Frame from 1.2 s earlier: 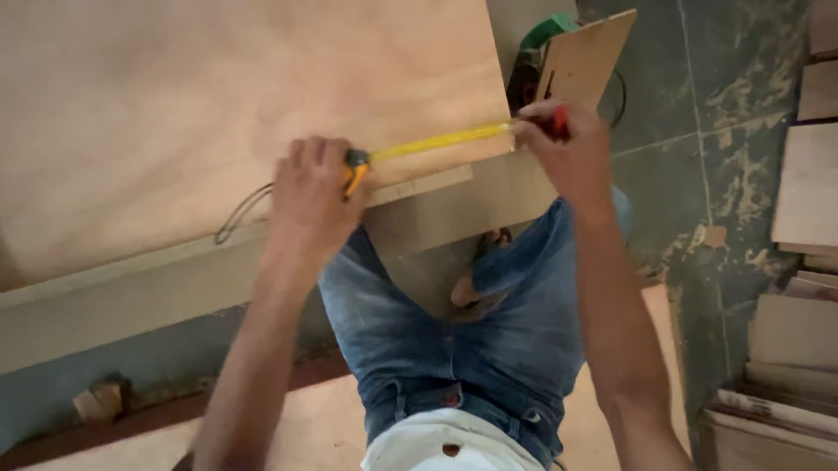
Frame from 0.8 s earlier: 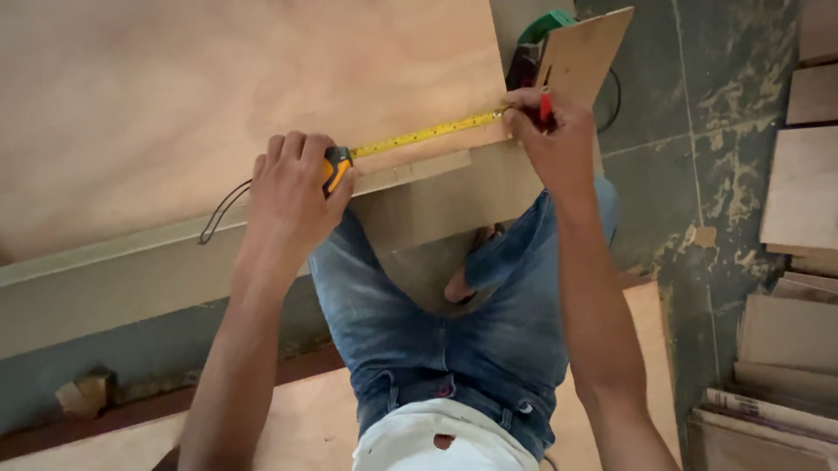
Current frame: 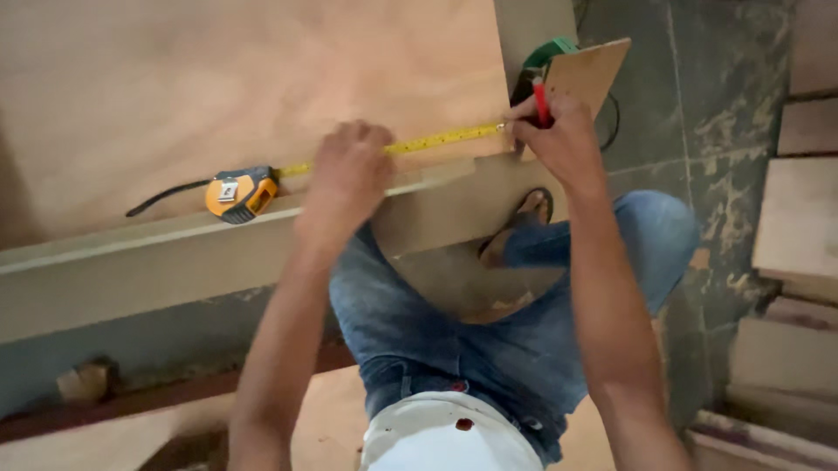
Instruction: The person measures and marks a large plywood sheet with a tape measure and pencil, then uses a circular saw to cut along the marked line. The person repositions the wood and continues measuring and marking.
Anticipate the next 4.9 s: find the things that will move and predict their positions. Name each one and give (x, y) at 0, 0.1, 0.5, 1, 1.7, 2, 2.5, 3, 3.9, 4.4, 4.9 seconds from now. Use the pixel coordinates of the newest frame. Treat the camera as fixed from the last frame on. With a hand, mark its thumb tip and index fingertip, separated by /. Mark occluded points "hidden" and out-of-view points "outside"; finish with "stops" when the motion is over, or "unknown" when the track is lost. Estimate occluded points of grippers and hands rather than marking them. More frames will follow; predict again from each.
orange and black tape measure: (242, 194) (243, 190) (253, 177) (256, 175) (254, 175) (252, 181) (258, 170) (253, 176) stops
red pencil: (541, 102) (546, 100) (553, 109) (549, 108) (544, 106) (539, 112) (556, 97) (554, 119) (549, 127) stops
left hand: (386, 161)/(389, 141) (421, 150)/(423, 135) (446, 134)/(446, 126) (447, 132)/(446, 128) (453, 130)/(454, 124) (454, 133)/(453, 126) (457, 124)/(458, 118) (454, 127)/(454, 122) stops
right hand: (514, 125)/(513, 116) (515, 126)/(514, 113) (514, 120)/(517, 108) (517, 119)/(520, 108) (519, 117)/(521, 104) (518, 121)/(520, 110) (534, 96)/(529, 96) (524, 118)/(518, 118) (521, 134)/(514, 124) stops

